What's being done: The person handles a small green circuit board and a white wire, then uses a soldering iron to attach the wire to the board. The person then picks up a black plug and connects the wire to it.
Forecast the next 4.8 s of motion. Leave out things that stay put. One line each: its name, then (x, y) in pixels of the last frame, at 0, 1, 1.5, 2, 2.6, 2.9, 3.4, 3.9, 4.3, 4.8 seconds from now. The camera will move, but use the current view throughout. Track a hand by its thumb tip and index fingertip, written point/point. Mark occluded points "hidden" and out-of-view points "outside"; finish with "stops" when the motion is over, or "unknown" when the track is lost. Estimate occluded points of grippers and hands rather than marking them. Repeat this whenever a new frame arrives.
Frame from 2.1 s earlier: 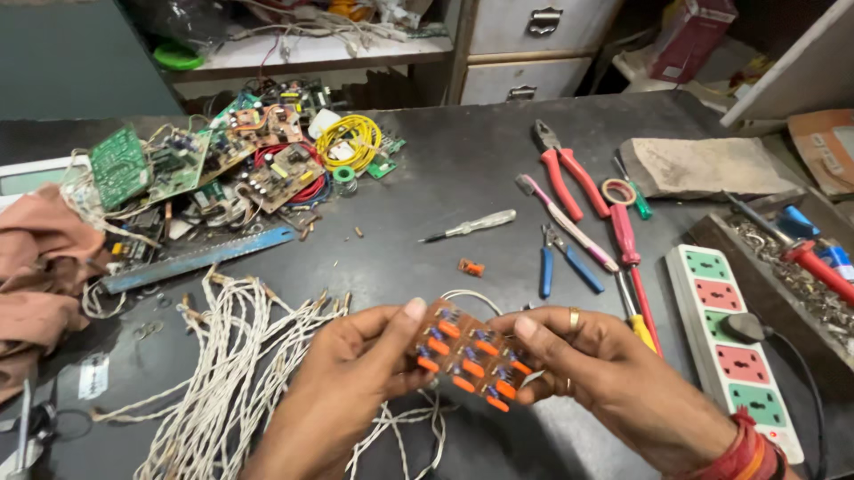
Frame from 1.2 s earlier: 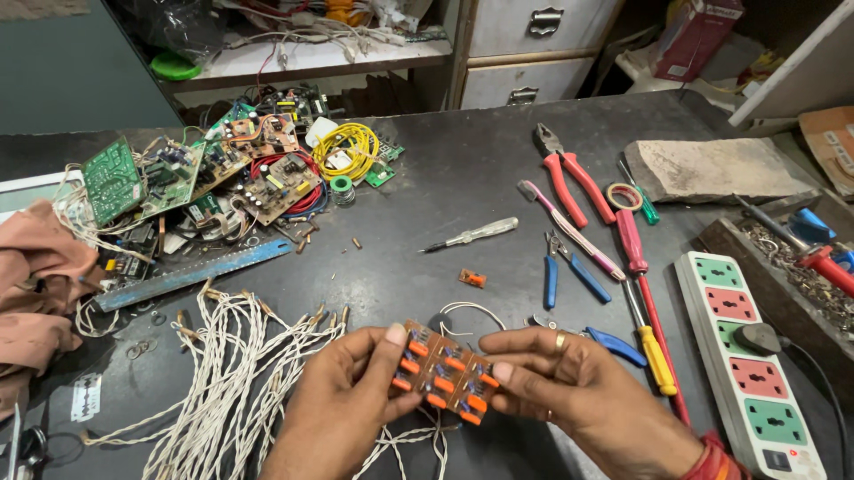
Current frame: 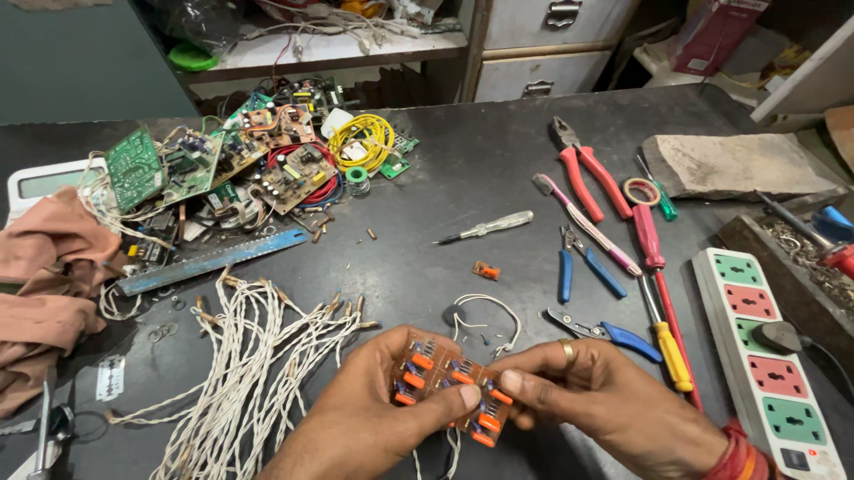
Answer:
brown circuit board panel with orange capacitors: (450, 387) (448, 389) (442, 381) (430, 376) (428, 376) (428, 376) (427, 377) (431, 379) (432, 382) (442, 396)
small circuit board with one orange capacitor: (487, 271) (487, 271) (509, 263) (535, 351) (527, 355) (524, 356) (520, 360) (527, 312) (511, 279) (511, 279)
left hand: (467, 399)/(456, 358) (468, 398)/(456, 362) (462, 385)/(449, 346) (451, 379)/(436, 348) (450, 377)/(432, 345) (450, 377)/(432, 345) (450, 379)/(435, 347) (449, 383)/(437, 347) (449, 384)/(439, 350) (458, 400)/(454, 358)
right hand: (514, 384)/(484, 383) (518, 312)/(506, 315) (518, 286)/(513, 265) (548, 359)/(558, 316) (540, 369)/(556, 321) (539, 369)/(554, 322) (535, 369)/(553, 310) (535, 333)/(539, 284) (537, 300)/(540, 266) (510, 391)/(488, 422)

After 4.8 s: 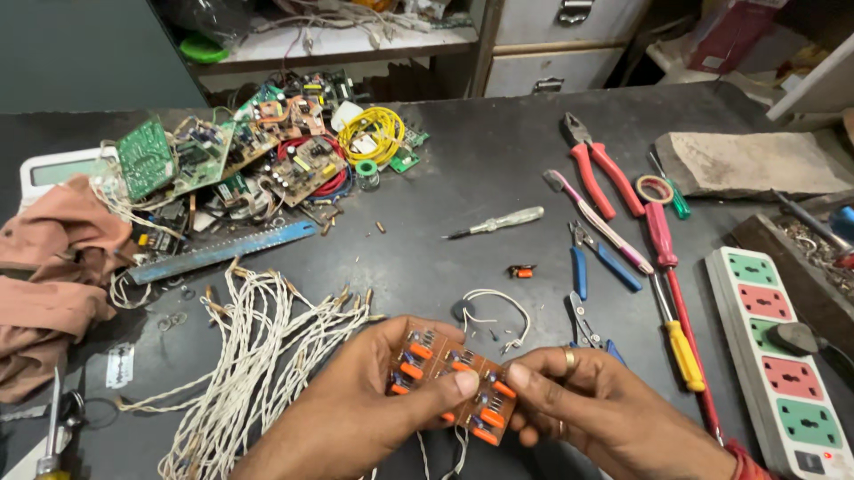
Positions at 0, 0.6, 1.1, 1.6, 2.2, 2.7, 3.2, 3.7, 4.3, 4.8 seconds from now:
brown circuit board panel with orange capacitors: (451, 381) (462, 359) (470, 342) (476, 338) (471, 338) (474, 346) (477, 355) (478, 356) (462, 356) (393, 303)
left hand: (468, 386)/(463, 344) (461, 371)/(463, 341) (478, 353)/(473, 339) (486, 346)/(483, 323) (475, 334)/(483, 336) (475, 340)/(487, 349) (480, 350)/(501, 349) (486, 338)/(505, 350) (478, 336)/(503, 343) (400, 296)/(390, 281)
right hand: (520, 378)/(496, 408) (528, 364)/(501, 379) (517, 357)/(505, 330) (517, 348)/(508, 328) (543, 344)/(505, 336) (553, 349)/(510, 345) (552, 354)/(512, 348) (549, 346)/(508, 338) (544, 349)/(505, 342) (542, 345)/(512, 337)

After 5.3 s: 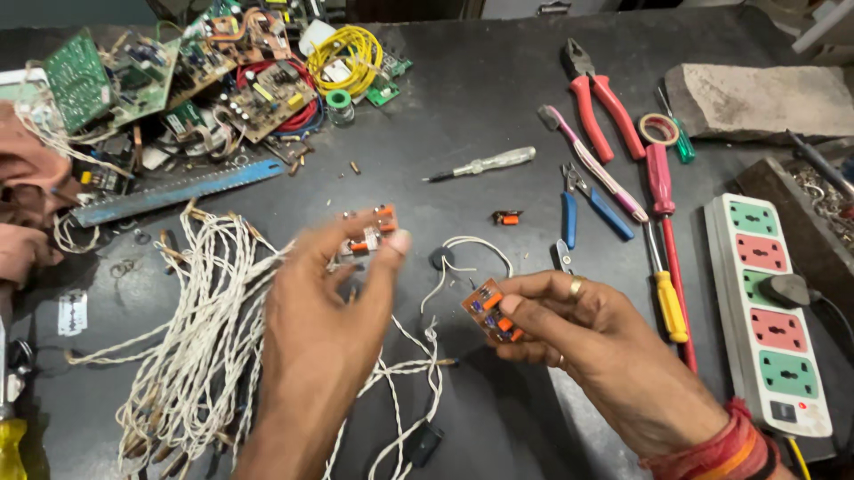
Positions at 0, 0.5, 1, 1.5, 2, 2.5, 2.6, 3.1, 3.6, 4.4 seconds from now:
square green circuit board piece: (491, 313) (459, 302) (471, 297) (473, 298) (469, 298) (388, 228) (420, 239) stops
small green circuit board: hidden (489, 298) (501, 295) (503, 293) (505, 292) (496, 341) (497, 342) (487, 340) (483, 342) (495, 324)
left hand: (395, 242)/(368, 220) (457, 307)/(455, 267) (480, 310)/(479, 288) (491, 295)/(480, 277) (483, 298)/(483, 279) (402, 230)/(361, 184) (381, 251)/(363, 209) (442, 329)/(426, 309) (431, 316)/(414, 315) (441, 319)/(428, 313)
right hand: (525, 310)/(495, 300) (523, 303)/(503, 279) (515, 319)/(495, 293) (509, 310)/(500, 286) (514, 305)/(499, 287) (511, 347)/(499, 323) (502, 343)/(493, 327) (496, 343)/(495, 333) (498, 351)/(496, 336) (517, 327)/(495, 317)

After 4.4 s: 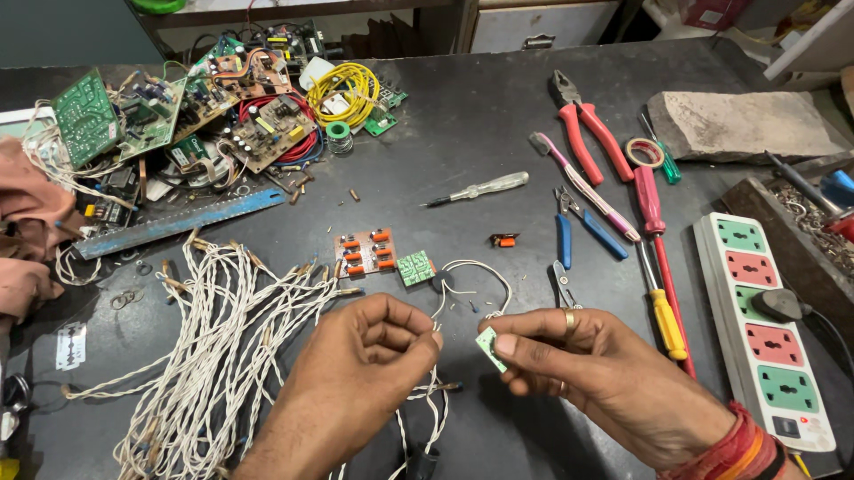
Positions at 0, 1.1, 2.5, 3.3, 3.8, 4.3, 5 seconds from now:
small green circuit board: (491, 347) (505, 356) (502, 350) (512, 355) (499, 355) stops
white wire with black plug: (436, 393) (456, 410) (472, 388) (460, 409) (449, 441) stops
left hand: (439, 343)/(427, 337) (473, 369)/(463, 380) (471, 340)/(484, 357) (476, 357)/(476, 363) (475, 364)/(462, 364) stops
right hand: (512, 348)/(491, 340) (513, 354)/(510, 344) (505, 345)/(490, 345) (515, 366)/(516, 346) (512, 372)/(494, 342) (506, 372)/(490, 344) (505, 374)/(489, 348)

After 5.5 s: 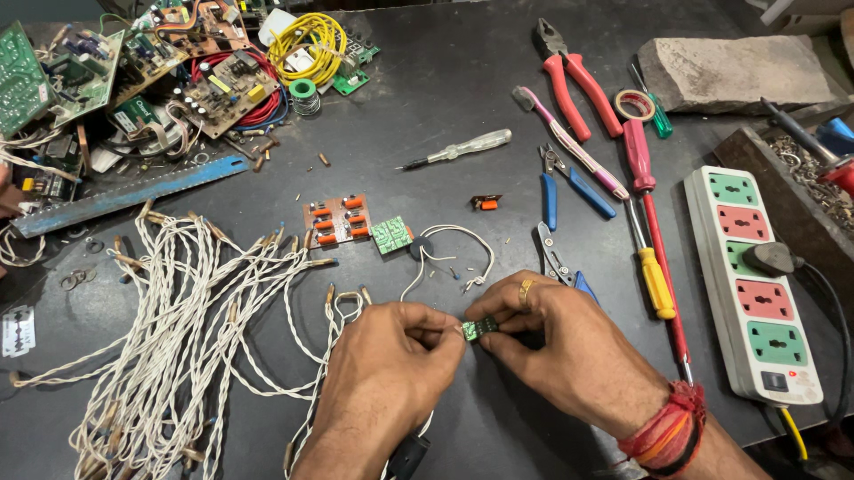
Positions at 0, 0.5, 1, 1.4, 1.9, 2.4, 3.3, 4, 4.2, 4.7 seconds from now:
small green circuit board: (476, 328) (468, 325) (472, 330) (481, 322) (446, 337) (478, 326) stops
red soldering iron: (838, 173) (838, 173) (838, 173) (838, 173) (838, 173) (853, 148) (677, 363) (601, 372) (597, 372) (591, 373)
left hand: (463, 331)/(445, 338) (463, 330)/(445, 337) (467, 330)/(446, 340) (463, 327)/(447, 336) (418, 352)/(411, 349) (457, 333)/(446, 339) (456, 328)/(442, 332) stops
right hand: (491, 345)/(470, 319) (475, 329)/(470, 319) (483, 324)/(470, 319) (543, 289)/(527, 275) outside outside/(831, 231) (726, 345)/(700, 349) (640, 367)/(636, 367) (634, 370)/(632, 368) (625, 374)/(624, 366)

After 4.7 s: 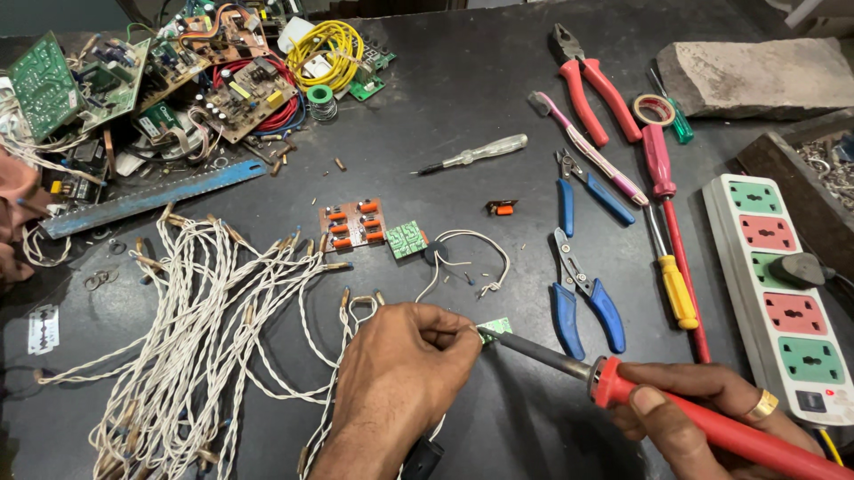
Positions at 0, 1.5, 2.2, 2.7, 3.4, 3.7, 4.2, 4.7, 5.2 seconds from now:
white wire with black plug: (440, 424) (441, 423) (442, 419) (446, 422) (454, 400) (453, 399) (454, 400) (450, 401) (450, 417)
red soldering iron: (614, 384) (612, 385) (671, 305) (566, 299) (563, 297) (561, 296) (553, 298) stops
left hand: (475, 335)/(461, 340) (473, 339)/(460, 345) (475, 335)/(462, 344) (481, 340)/(464, 344) (477, 349)/(466, 335) (475, 348)/(468, 334) (471, 353)/(472, 332) (477, 349)/(466, 336) (486, 356)/(460, 329)
right hand: (648, 385)/(646, 377) (649, 388)/(650, 382) (644, 342)/(650, 311) (509, 366)/(537, 318) (510, 358)/(532, 314) (508, 367)/(532, 313) (503, 365)/(519, 320) stops

